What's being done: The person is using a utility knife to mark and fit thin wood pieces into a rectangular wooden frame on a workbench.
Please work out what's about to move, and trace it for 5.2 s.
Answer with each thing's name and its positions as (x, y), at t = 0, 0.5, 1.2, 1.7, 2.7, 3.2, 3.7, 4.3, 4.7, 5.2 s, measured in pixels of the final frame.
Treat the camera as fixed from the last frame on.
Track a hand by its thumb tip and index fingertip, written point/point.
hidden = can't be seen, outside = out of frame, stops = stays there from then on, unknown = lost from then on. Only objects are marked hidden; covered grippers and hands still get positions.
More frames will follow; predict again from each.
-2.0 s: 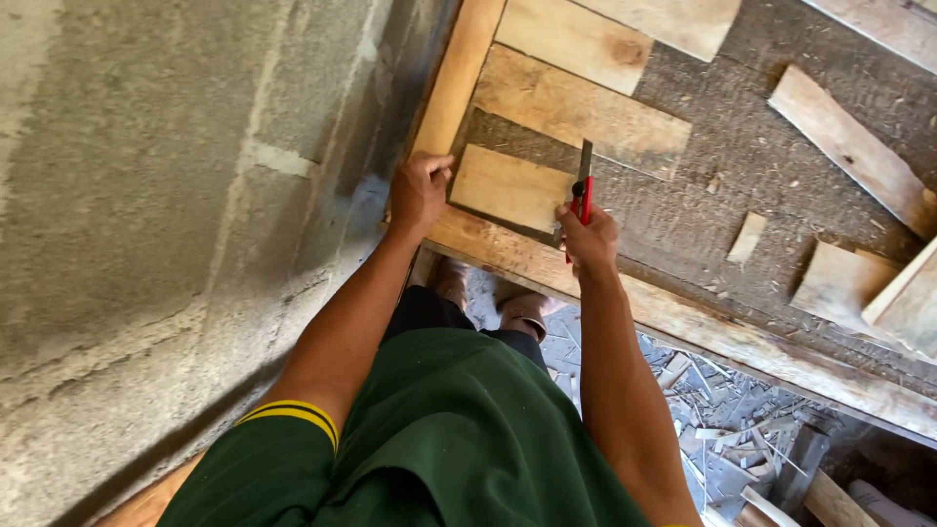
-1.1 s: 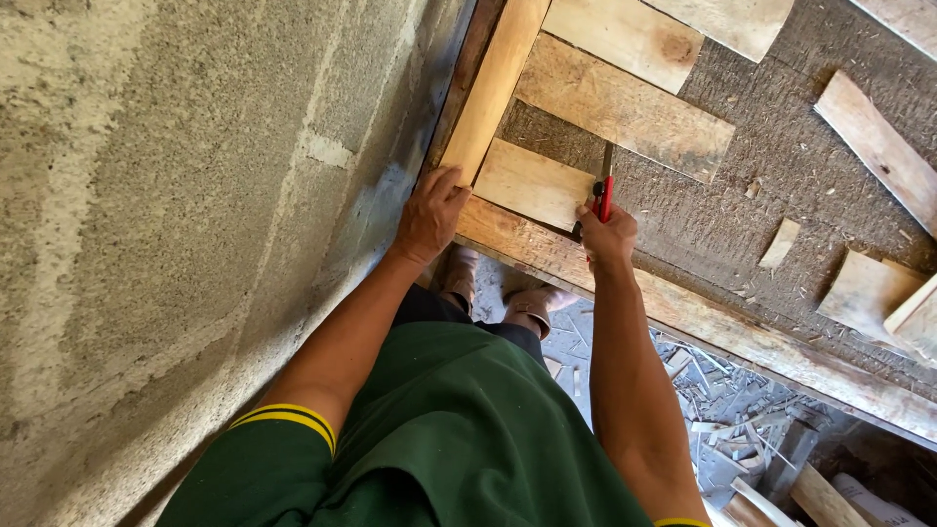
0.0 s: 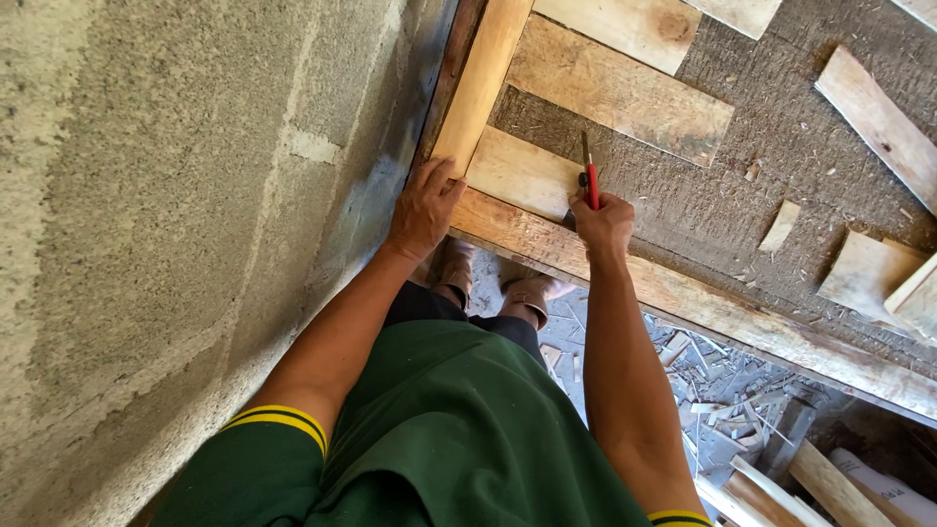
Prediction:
red utility knife: (590, 181) (594, 185) (592, 221) (589, 225) (600, 269) (633, 324) (793, 280) (810, 242) (835, 280) outside
small wood scrap: (780, 225) (780, 225) (780, 225) (780, 225) (780, 225) (780, 225) (780, 225) (777, 241) (798, 273) (936, 392)
long orange-toned wood slat: (488, 62) (488, 66) outside stops
left hand: (452, 191)/(460, 179) (447, 191)/(457, 170) (449, 197)/(454, 192) (446, 207)/(451, 196) (486, 272)/(487, 245) (498, 283)/(498, 257) (539, 299)/(543, 274) (656, 309)/(666, 284) (710, 282)/(726, 257) (774, 298)/(798, 265)
right hand: (572, 200)/(581, 202) (577, 198)/(582, 207) (562, 241)/(587, 237) (560, 242)/(586, 239) (571, 277)/(593, 276) (612, 322)/(625, 331) (760, 280)/(786, 288) (787, 259)/(812, 255) (817, 287)/(840, 286) outside

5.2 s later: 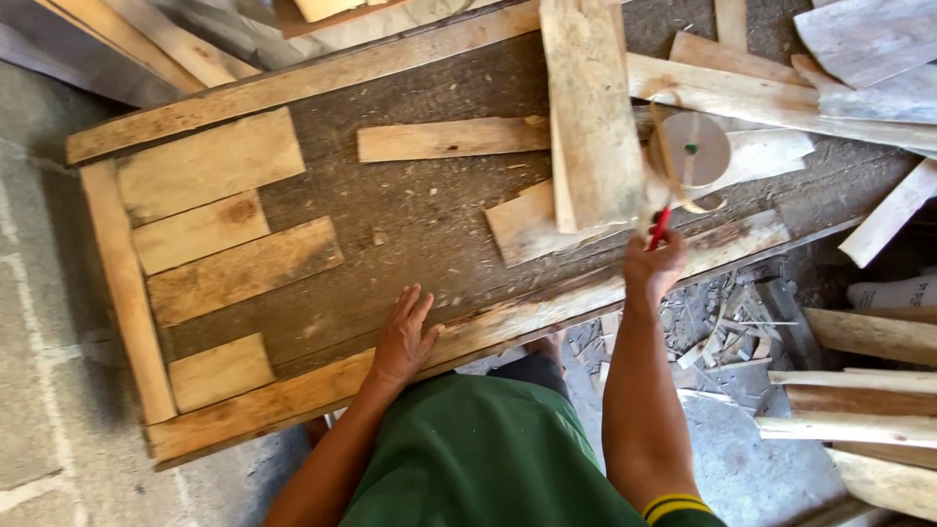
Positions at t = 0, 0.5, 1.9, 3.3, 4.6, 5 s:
red utility knife: (660, 225) (755, 156) (552, 195) (714, 71) (692, 48) (687, 48)
small wood scrap: (649, 228) (736, 159) (726, 158) (726, 158) hidden hidden
narrow tan veneer strip: (731, 23) (731, 23) (731, 23) (731, 23) (731, 23) outside
left hand: (441, 325)/(429, 292) (549, 230)/(520, 215) (501, 233)/(479, 222) (541, 224)/(490, 201) stops
right hand: (637, 236)/(650, 233) (729, 167)/(750, 164) (559, 203)/(542, 189) (717, 84)/(715, 65) (679, 69)/(705, 58) (671, 59)/(698, 50)

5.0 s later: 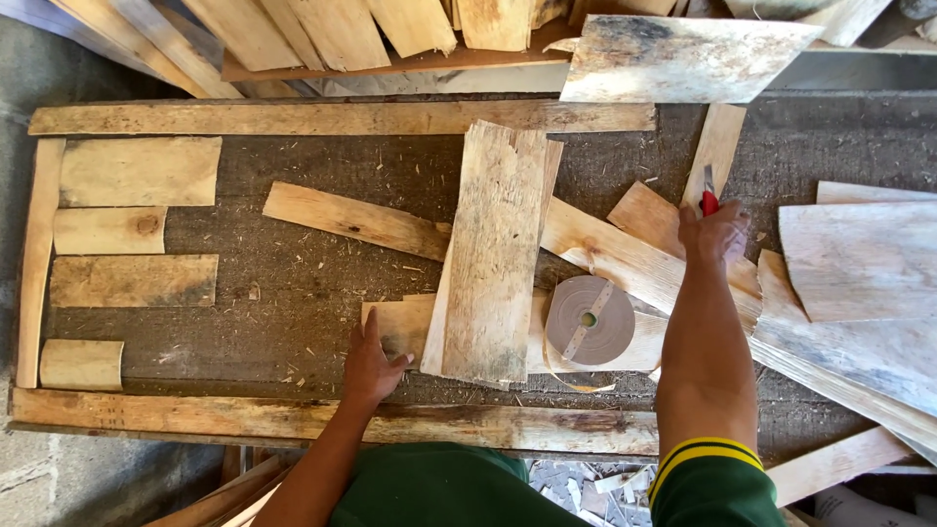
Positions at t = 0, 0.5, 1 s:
narrow tan veneer strip: (714, 155) (719, 150) (735, 155)

